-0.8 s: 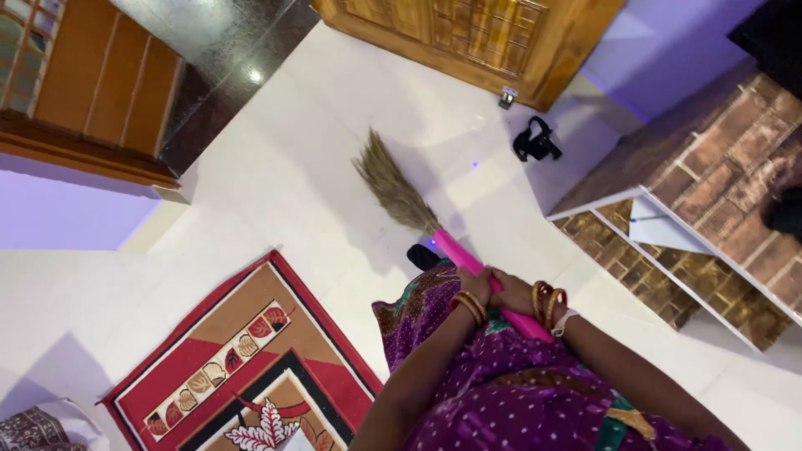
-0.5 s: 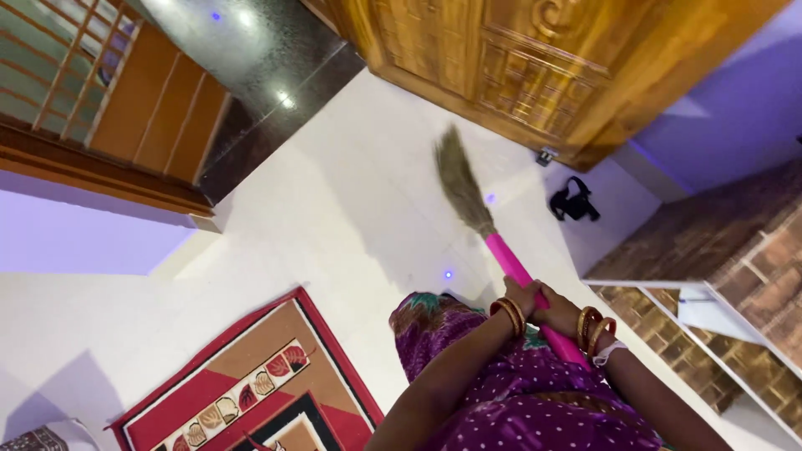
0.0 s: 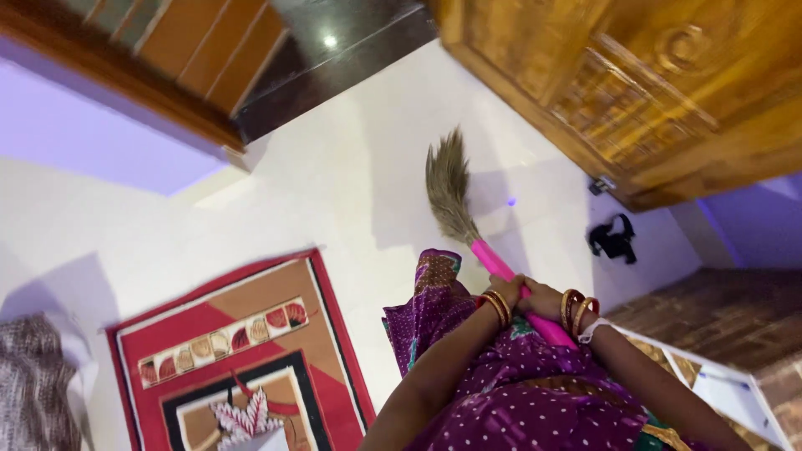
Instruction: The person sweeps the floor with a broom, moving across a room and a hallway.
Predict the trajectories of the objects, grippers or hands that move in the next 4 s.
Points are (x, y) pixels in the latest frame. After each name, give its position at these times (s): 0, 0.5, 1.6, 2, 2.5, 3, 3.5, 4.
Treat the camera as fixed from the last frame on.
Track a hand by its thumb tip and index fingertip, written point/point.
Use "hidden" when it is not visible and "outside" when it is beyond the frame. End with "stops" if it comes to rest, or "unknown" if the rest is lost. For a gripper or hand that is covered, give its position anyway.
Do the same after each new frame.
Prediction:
grass broom with pink handle: (482, 251) (412, 273) (504, 247) (441, 254) (428, 256) (384, 220) (361, 240) (339, 181)
left hand: (520, 277)/(498, 280) (461, 261)/(444, 279) (549, 213)/(534, 246) (488, 230)/(474, 246) (466, 223)/(458, 253) (436, 199)/(423, 226) (392, 205)/(392, 237) (376, 154)/(373, 187)
right hand: (519, 309)/(517, 279) (491, 294)/(459, 261) (590, 236)/(549, 217) (529, 252)/(488, 230) (496, 240)/(466, 224) (466, 222)/(434, 198) (424, 207)/(393, 202) (396, 160)/(372, 152)

